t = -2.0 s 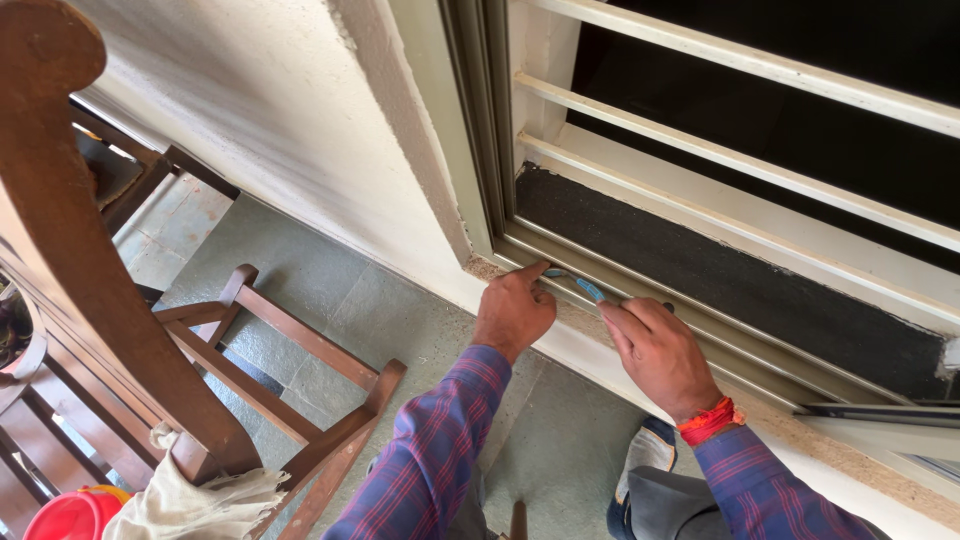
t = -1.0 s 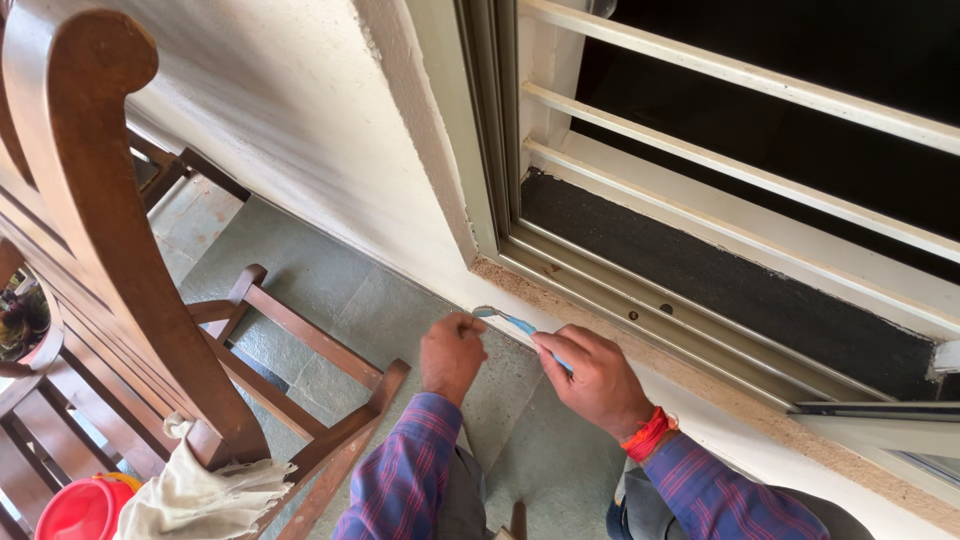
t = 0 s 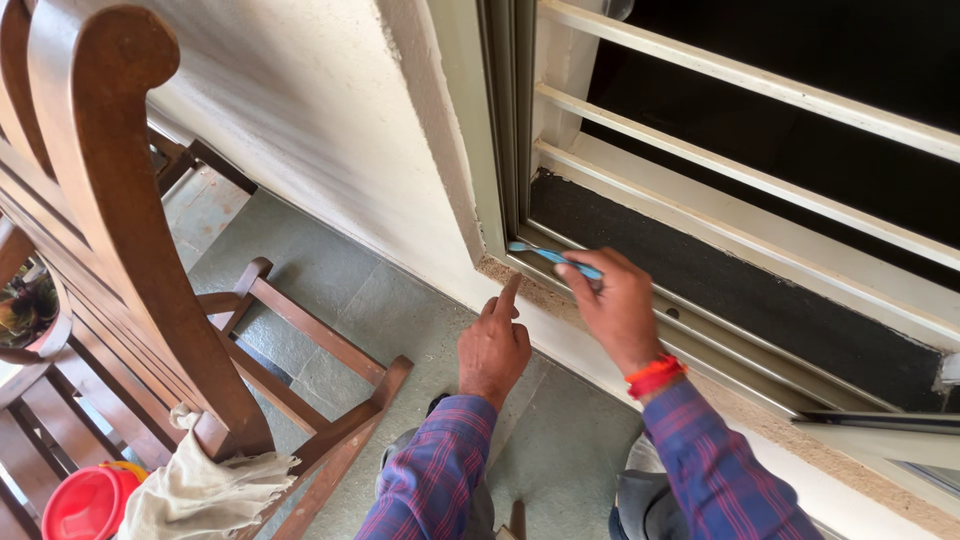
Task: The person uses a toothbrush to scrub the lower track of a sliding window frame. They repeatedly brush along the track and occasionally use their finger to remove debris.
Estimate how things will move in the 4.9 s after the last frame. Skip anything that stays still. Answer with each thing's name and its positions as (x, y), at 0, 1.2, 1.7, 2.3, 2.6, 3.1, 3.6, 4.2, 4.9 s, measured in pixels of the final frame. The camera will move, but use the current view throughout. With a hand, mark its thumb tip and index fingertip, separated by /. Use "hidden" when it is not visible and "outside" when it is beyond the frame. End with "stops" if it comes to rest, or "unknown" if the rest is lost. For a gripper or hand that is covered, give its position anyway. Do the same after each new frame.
blue toothbrush: (558, 258) (635, 276) (634, 295) (611, 297) (604, 293) (633, 307) (620, 300) (621, 297) (528, 343)
left hand: (510, 325)/(513, 274) (523, 328)/(529, 274) (523, 326)/(529, 274) (521, 325)/(527, 271) (518, 325)/(523, 272) (533, 315)/(530, 260) (544, 305)/(547, 262) (562, 293)/(570, 270) (467, 333)/(484, 325)
right hand: (559, 268)/(561, 257) (644, 269)/(646, 272) (643, 281)/(643, 294) (619, 290)/(623, 295) (613, 289)/(617, 294) (644, 314)/(646, 309) (626, 328)/(624, 311) (634, 330)/(629, 311) (537, 362)/(532, 352)

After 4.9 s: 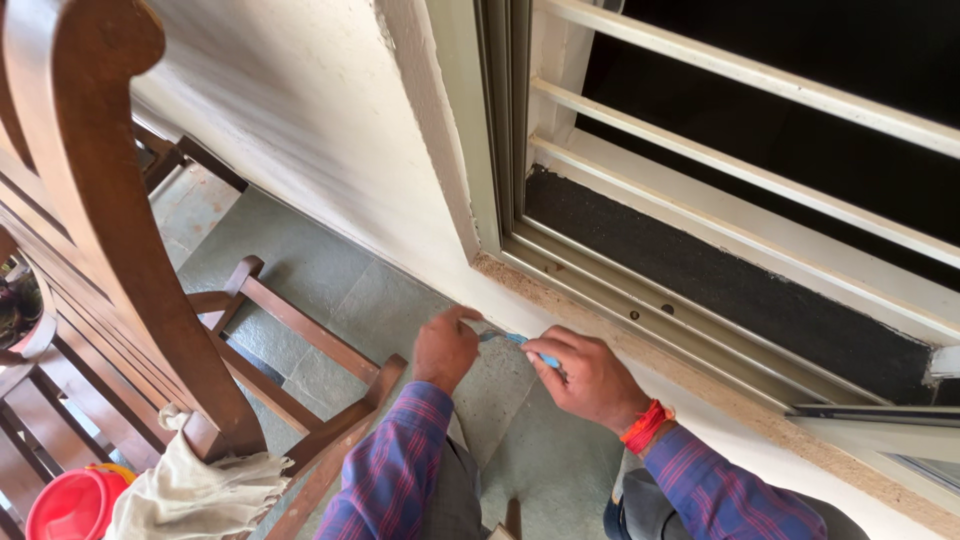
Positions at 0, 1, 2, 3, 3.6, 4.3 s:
blue toothbrush: (522, 342) (588, 271) (551, 270) (581, 269) (603, 272) (597, 283)
left hand: (460, 332)/(477, 323) (502, 320)/(506, 326) (507, 322)/(510, 316) (508, 315)/(511, 281) (512, 320)/(514, 263) (509, 318)/(507, 259)
right hand: (531, 361)/(526, 351) (595, 257)/(599, 268) (545, 302)/(554, 287) (592, 269)/(596, 267) (613, 270)/(611, 272) (606, 294)/(611, 291)

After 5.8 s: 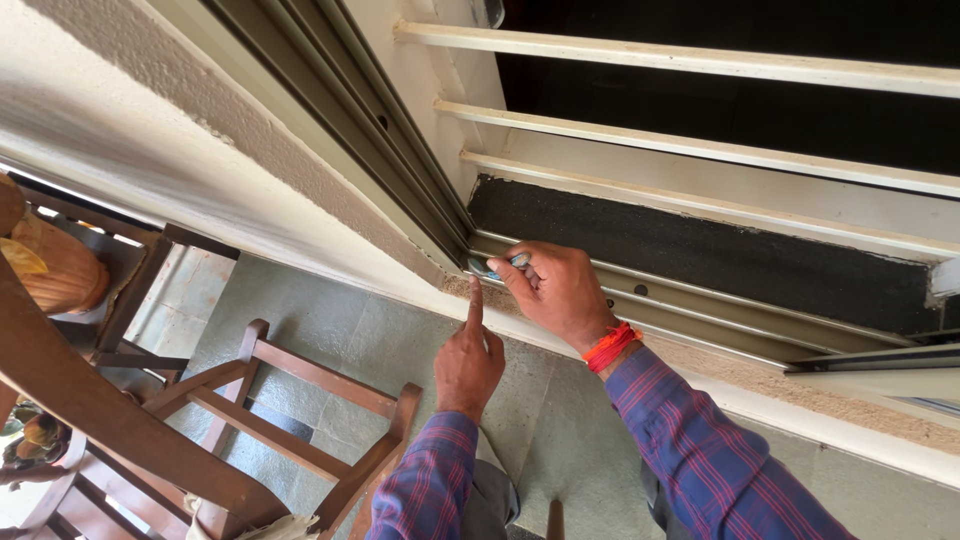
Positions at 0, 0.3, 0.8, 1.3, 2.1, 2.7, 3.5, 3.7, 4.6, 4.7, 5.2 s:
blue toothbrush: (497, 272) (490, 260) (553, 266) (559, 278) (530, 284) (533, 288) (531, 284) (559, 286) (629, 282) (606, 280) (568, 284)
right hand: (493, 266)/(502, 264) (494, 262)/(498, 258) (550, 240)/(558, 255) (554, 255)/(563, 265) (543, 291)/(547, 290) (533, 307)/(542, 302) (543, 296)/(544, 292) (563, 285)/(571, 284) (640, 260)/(636, 270) (615, 264)/(612, 272) (576, 277)/(578, 280)

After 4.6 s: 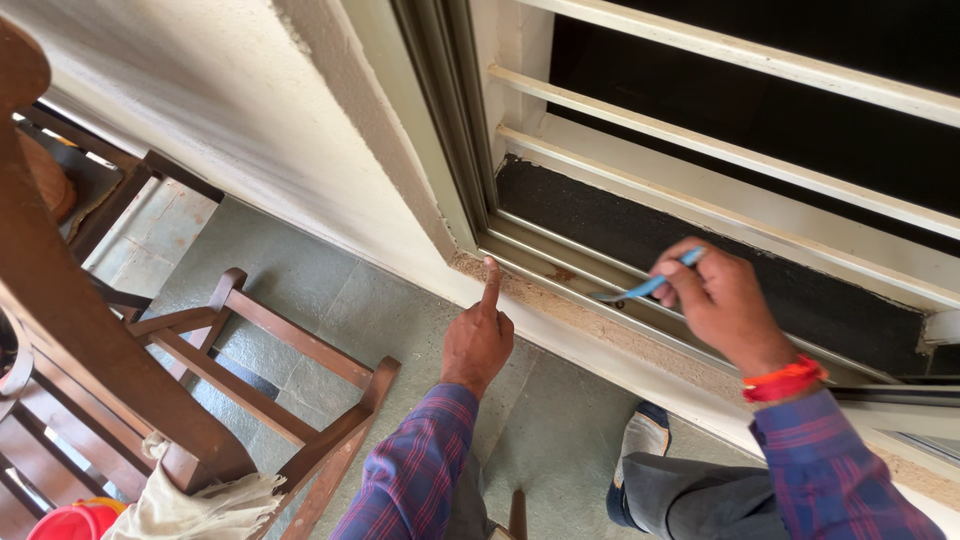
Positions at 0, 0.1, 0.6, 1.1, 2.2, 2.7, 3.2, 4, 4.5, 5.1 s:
blue toothbrush: (648, 287) (625, 281) (590, 279) (604, 281) (625, 297) (609, 291) (588, 284) (522, 337) (579, 267) (583, 270)
left hand: (498, 315)/(482, 259) (497, 317)/(482, 260) (497, 317)/(481, 259) (497, 316)/(482, 259) (531, 298)/(533, 258) (532, 299)/(546, 262) (532, 290)/(542, 264) (462, 335)/(475, 327) (494, 321)/(500, 299) (502, 320)/(506, 296)
right hand: (663, 266)/(656, 276) (637, 267)/(633, 274) (601, 273)/(600, 277) (618, 273)/(617, 279) (666, 339)/(636, 303) (646, 339)/(616, 299) (633, 338)/(602, 291) (563, 353)/(536, 335) (593, 281)/(587, 270) (593, 267)/(590, 266)

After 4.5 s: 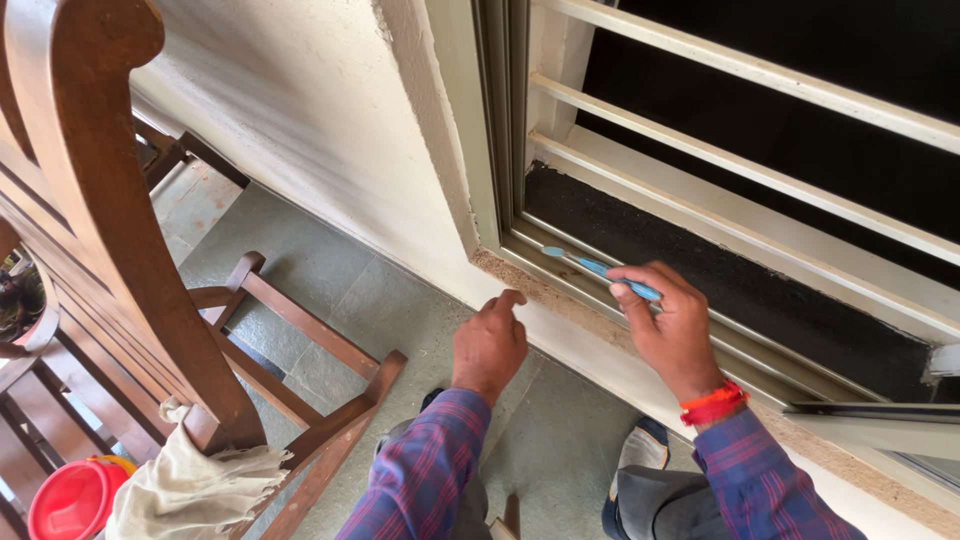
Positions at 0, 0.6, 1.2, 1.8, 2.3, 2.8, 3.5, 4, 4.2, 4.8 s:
blue toothbrush: (603, 272) (605, 276) (625, 304) (610, 293) (541, 315) (571, 297) (600, 285) (609, 299) (603, 294) (603, 278)
left hand: (513, 321)/(520, 300) (520, 320)/(526, 297) (547, 314)/(542, 260) (550, 291)/(559, 261) (480, 313)/(493, 303) (486, 333)/(499, 337) (513, 320)/(523, 308) (527, 306)/(528, 255) (531, 298)/(536, 251) (527, 299)/(537, 253)
right hand: (616, 286)/(611, 275) (615, 274)/(612, 273) (633, 320)/(632, 312) (643, 335)/(617, 315) (563, 344)/(550, 330) (577, 319)/(577, 308) (610, 302)/(607, 291) (618, 314)/(619, 307) (614, 311)/(610, 303) (615, 286)/(613, 278)

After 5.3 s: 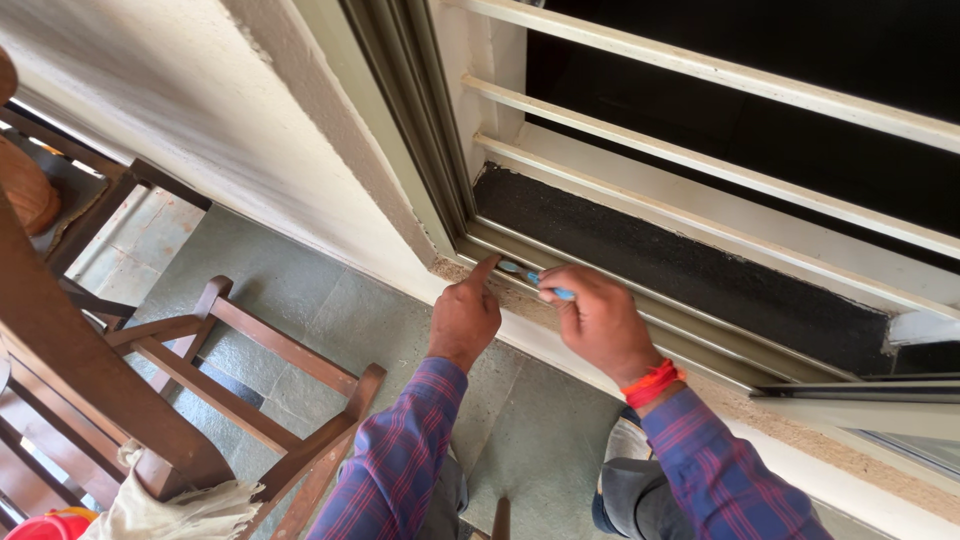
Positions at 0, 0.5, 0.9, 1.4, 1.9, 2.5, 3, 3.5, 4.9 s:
blue toothbrush: (535, 279) (559, 272) (533, 279) (535, 322) (528, 321) (629, 295) (672, 330) (642, 332) (637, 304)
left hand: (482, 295)/(494, 254) (483, 298)/(494, 250) (480, 301)/(492, 252) (486, 342)/(473, 290) (464, 337)/(481, 317) (478, 325)/(494, 294) (473, 320)/(486, 294) (480, 319)/(491, 304) (486, 318)/(497, 306)
right hand: (550, 289)/(548, 288) (566, 270)/(567, 268) (551, 285)/(545, 278) (549, 308)/(544, 307) (537, 312)/(531, 314) (644, 285)/(640, 287) (699, 340)/(689, 329) (675, 359)/(656, 339) (657, 301)/(645, 295)

